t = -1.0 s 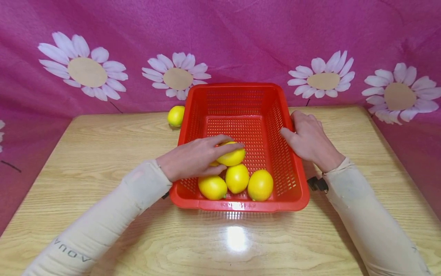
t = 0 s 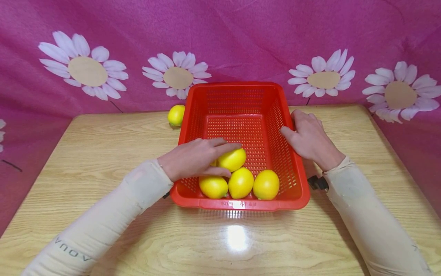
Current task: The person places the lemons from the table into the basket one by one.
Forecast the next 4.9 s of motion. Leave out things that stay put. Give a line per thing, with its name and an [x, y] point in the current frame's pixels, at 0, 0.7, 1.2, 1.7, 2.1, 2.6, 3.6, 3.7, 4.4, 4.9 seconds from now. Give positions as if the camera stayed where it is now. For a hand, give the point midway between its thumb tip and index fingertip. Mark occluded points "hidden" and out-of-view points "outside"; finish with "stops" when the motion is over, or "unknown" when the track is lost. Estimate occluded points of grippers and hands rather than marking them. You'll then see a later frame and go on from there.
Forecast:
left hand: [239, 162] [237, 161] [237, 163] [234, 164] [235, 163] [236, 162] [236, 159] [236, 159] [235, 153] [235, 152]

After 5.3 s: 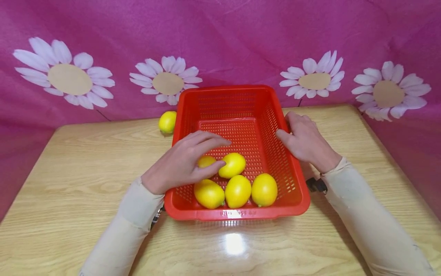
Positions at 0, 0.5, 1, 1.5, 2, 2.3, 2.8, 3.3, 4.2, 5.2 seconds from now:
left hand: [229, 155] [229, 154] [219, 145] [203, 135] [184, 124] [178, 122] [172, 121] [179, 122] [176, 122] [178, 126]

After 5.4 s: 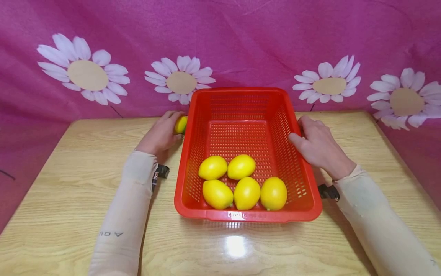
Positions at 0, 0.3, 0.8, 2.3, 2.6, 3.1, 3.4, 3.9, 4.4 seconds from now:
yellow lemon: [180, 124] [180, 125] [178, 127] [173, 123] [172, 119] [173, 116] [174, 115] [176, 111] [181, 109]
left hand: [188, 125] [187, 126] [187, 127] [184, 123] [183, 120] [185, 116] [187, 114] [189, 110] [192, 107]

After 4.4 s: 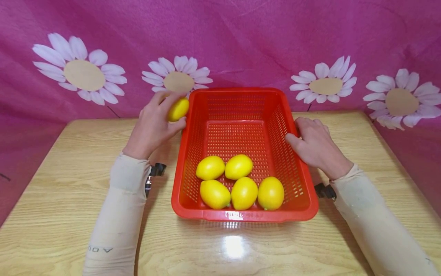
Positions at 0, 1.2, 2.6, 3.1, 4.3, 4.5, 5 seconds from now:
yellow lemon: [178, 109] [195, 116] [212, 126] [215, 131] [214, 139] [214, 141] [213, 143]
left hand: [190, 107] [208, 118] [224, 131] [225, 135] [223, 144] [223, 146] [222, 149]

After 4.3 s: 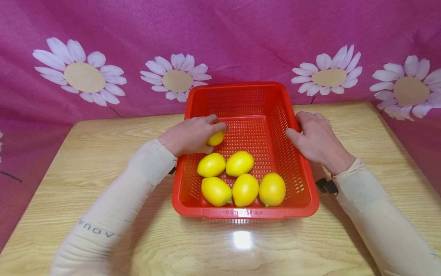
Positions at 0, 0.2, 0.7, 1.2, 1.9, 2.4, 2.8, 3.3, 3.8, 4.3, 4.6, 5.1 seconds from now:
left hand: [224, 141] [224, 143] [223, 146] [221, 147] [221, 147] [221, 147] [219, 146] [217, 136] [202, 125] [191, 113] [187, 114] [186, 114]

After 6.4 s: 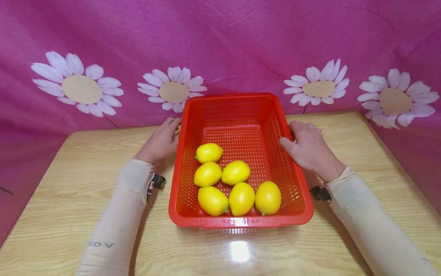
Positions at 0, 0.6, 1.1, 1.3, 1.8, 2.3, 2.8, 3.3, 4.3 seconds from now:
dark green lime: hidden hidden hidden hidden hidden hidden [179, 140] [177, 137] [175, 130]
left hand: [192, 130] [196, 135] [198, 140] [199, 141] [200, 143] [199, 141] [195, 138] [192, 135] [188, 128]

